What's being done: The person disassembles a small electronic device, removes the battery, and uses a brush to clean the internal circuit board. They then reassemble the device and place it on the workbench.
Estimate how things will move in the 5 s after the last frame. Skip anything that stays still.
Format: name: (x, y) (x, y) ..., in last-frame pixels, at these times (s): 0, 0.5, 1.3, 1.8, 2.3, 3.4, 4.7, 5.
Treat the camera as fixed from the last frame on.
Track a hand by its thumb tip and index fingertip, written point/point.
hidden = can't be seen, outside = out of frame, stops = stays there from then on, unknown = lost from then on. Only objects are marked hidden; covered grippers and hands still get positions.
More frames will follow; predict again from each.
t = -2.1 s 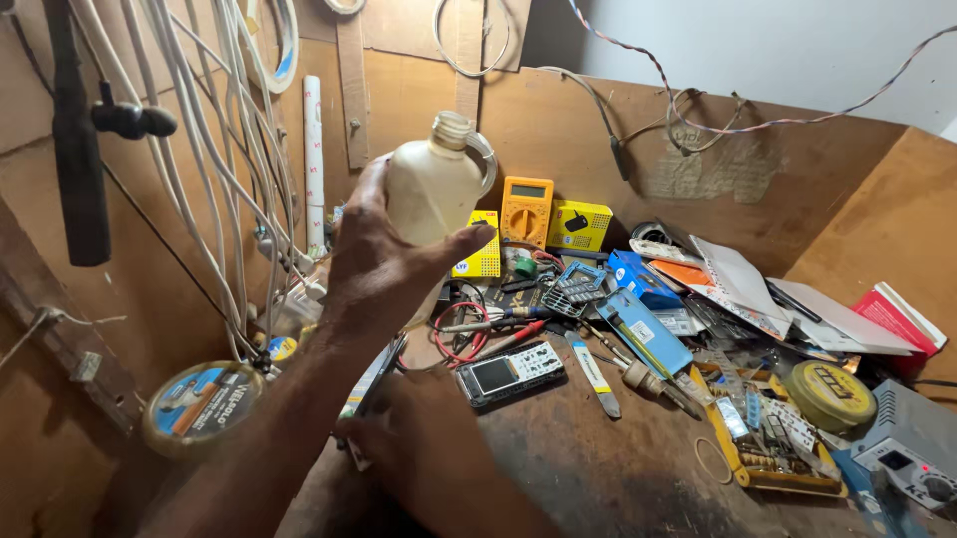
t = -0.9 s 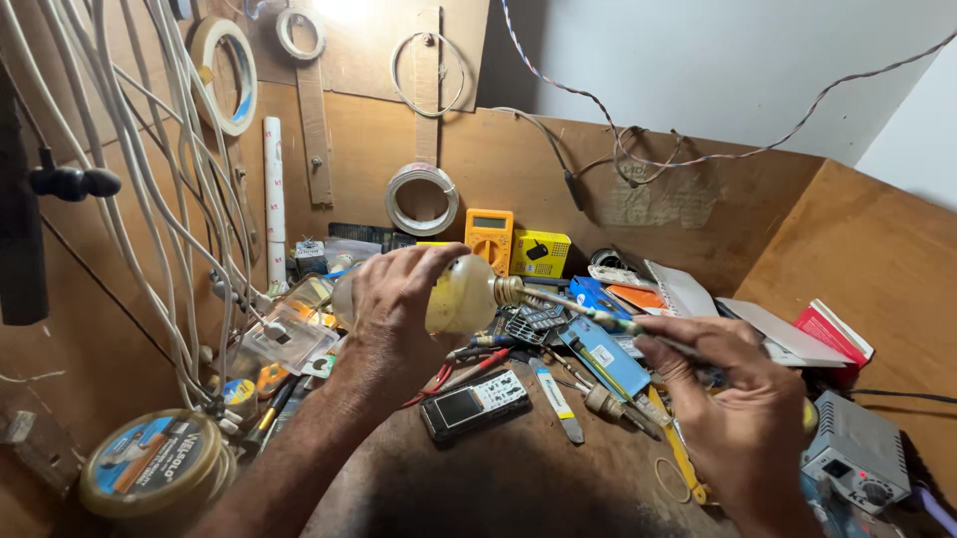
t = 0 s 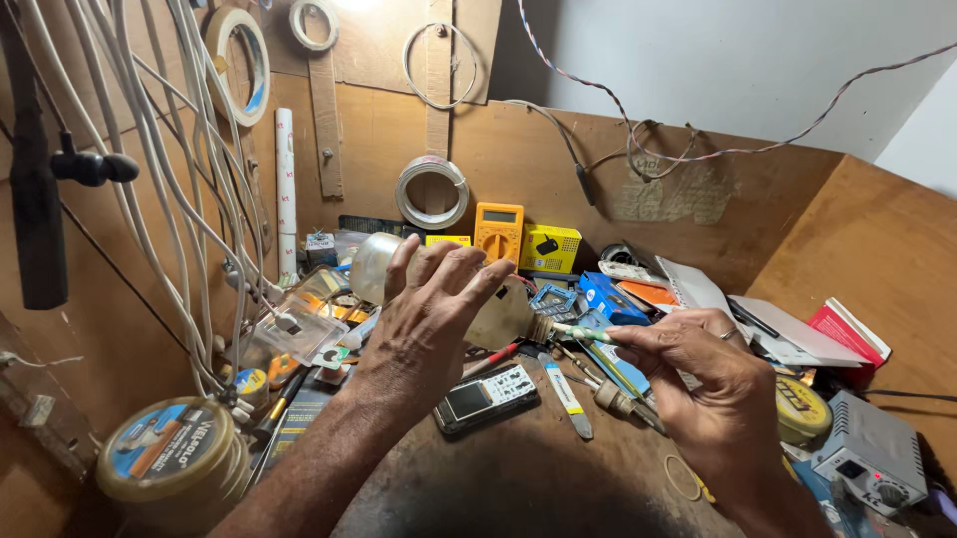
translucent plastic bottle: (449, 296) (456, 300) (451, 302) (441, 300) (444, 301) (582, 378) (593, 388) (590, 385)
green and white toothbrush: (595, 335) (595, 340) (607, 344) (608, 348) (601, 352) (693, 415) (667, 393) (641, 393)
beige spray nozzle cap: (613, 398) (613, 398) (613, 398) (613, 398) (613, 398) hidden (638, 404) (656, 376)
left hand: (455, 319)/(505, 261) (474, 340)/(523, 271) (462, 341)/(504, 265) (477, 344)/(487, 255) (472, 351)/(470, 253) (636, 413)/(591, 344) (643, 427)/(591, 341) (644, 431)/(592, 342)
right hand: (628, 358)/(620, 328) (623, 359)/(612, 334) (631, 357)/(620, 342) (651, 357)/(636, 358) (643, 363)/(614, 359) (662, 396)/(653, 383) (646, 404)/(652, 394) (606, 407)/(619, 376)

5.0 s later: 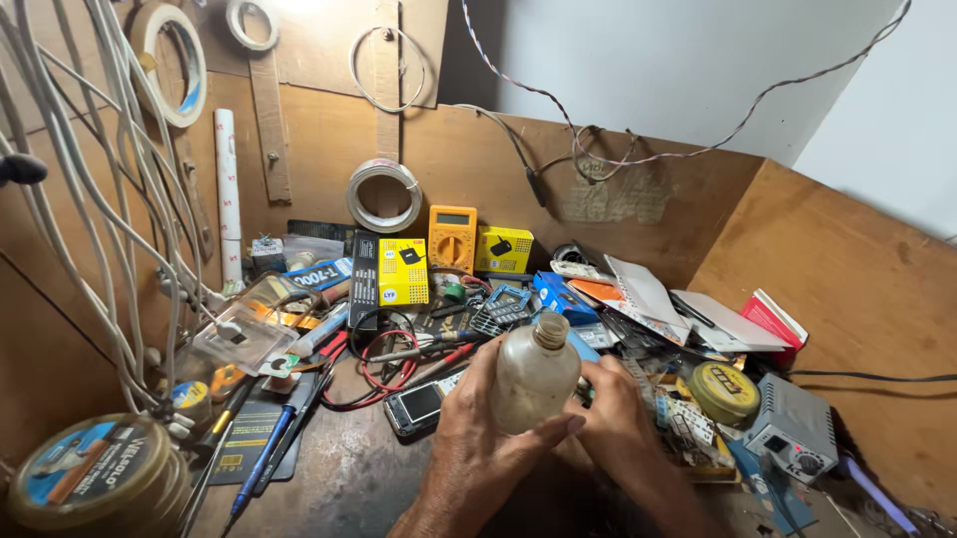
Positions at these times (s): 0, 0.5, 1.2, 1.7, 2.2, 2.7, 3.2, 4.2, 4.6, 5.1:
translucent plastic bottle: (531, 383) (549, 382) (555, 380) (547, 385) (544, 385) (540, 386) (535, 384) (525, 295) (595, 179) (571, 228)
green and white toothbrush: (585, 389) (674, 287) (635, 278) (624, 284) (623, 294) (618, 289) (597, 310) (574, 366) (478, 387) (348, 409)
beige spray nozzle cap: (596, 372) (629, 306) (595, 310) (589, 312) (578, 314) (573, 312) (566, 310) (524, 174) (618, 54) (584, 156)
left hand: (580, 424)/(532, 341) (590, 423)/(540, 341) (592, 423)/(543, 337) (587, 423)/(540, 340) (589, 422)/(536, 343) (585, 419)/(522, 336) (585, 418)/(528, 341) (585, 310)/(493, 263) (648, 188)/(563, 130) (604, 229)/(550, 205)
right hand: (553, 403)/(565, 373) (640, 330)/(626, 301) (587, 344)/(563, 286) (567, 330)/(574, 325) (571, 337)/(552, 301) (559, 335)/(565, 314) (556, 338)/(549, 313) (554, 367)/(551, 353) (459, 394)/(444, 382) (417, 400)/(412, 377)

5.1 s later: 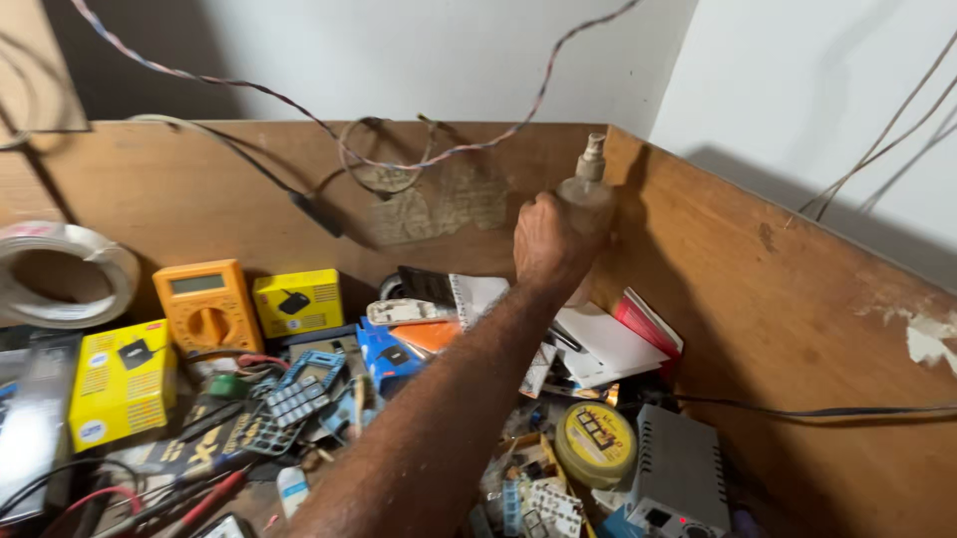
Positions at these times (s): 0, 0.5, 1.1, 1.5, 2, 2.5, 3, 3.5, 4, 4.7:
translucent plastic bottle: (580, 232) (583, 227) (708, 253) stops
green and white toothbrush: (359, 418) (353, 429) (518, 339) (578, 355) (547, 389) (520, 380) (467, 388) (527, 403) (512, 421) (498, 406)
beige spray nozzle cap: (592, 158) (595, 161) (734, 197) stops
opened black keypad phone: hidden hidden hidden (455, 379) (461, 401) (453, 404) (424, 410) (436, 400) stops
left hand: (614, 232)/(558, 209) (596, 248)/(551, 222) (511, 274)/(490, 221) (451, 390)/(431, 341) (468, 437)/(455, 373) (462, 440)/(452, 375) (447, 432)/(446, 375) (450, 439)/(443, 411) stops
right hand: (427, 409)/(423, 385) (434, 393)/(425, 385) (509, 335)/(492, 354) (568, 361)/(571, 346) (522, 391)/(534, 390) (497, 391)/(514, 392) (441, 398)/(446, 397) (530, 395)/(536, 399) (511, 432)/(495, 385) (495, 420)/(463, 375)

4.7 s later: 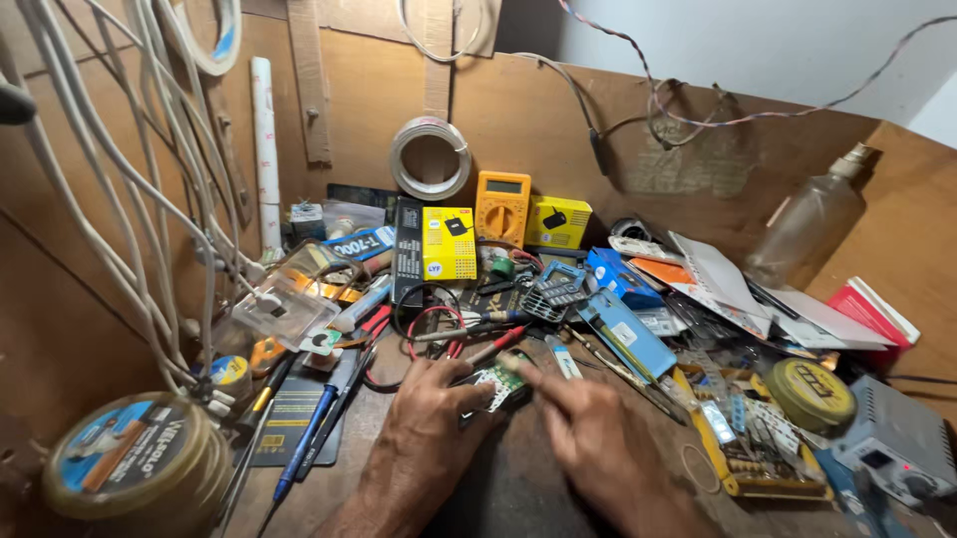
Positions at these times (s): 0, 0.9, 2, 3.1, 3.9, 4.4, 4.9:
green and white toothbrush: (547, 392) (550, 406) (568, 397) (571, 395) (553, 399) (560, 392) (554, 399)
right hand: (544, 406)/(509, 354) (545, 414)/(523, 382) (561, 406)/(542, 364) (569, 404)/(546, 355) (545, 409)/(516, 361) (556, 397)/(539, 359) (545, 410)/(515, 359)

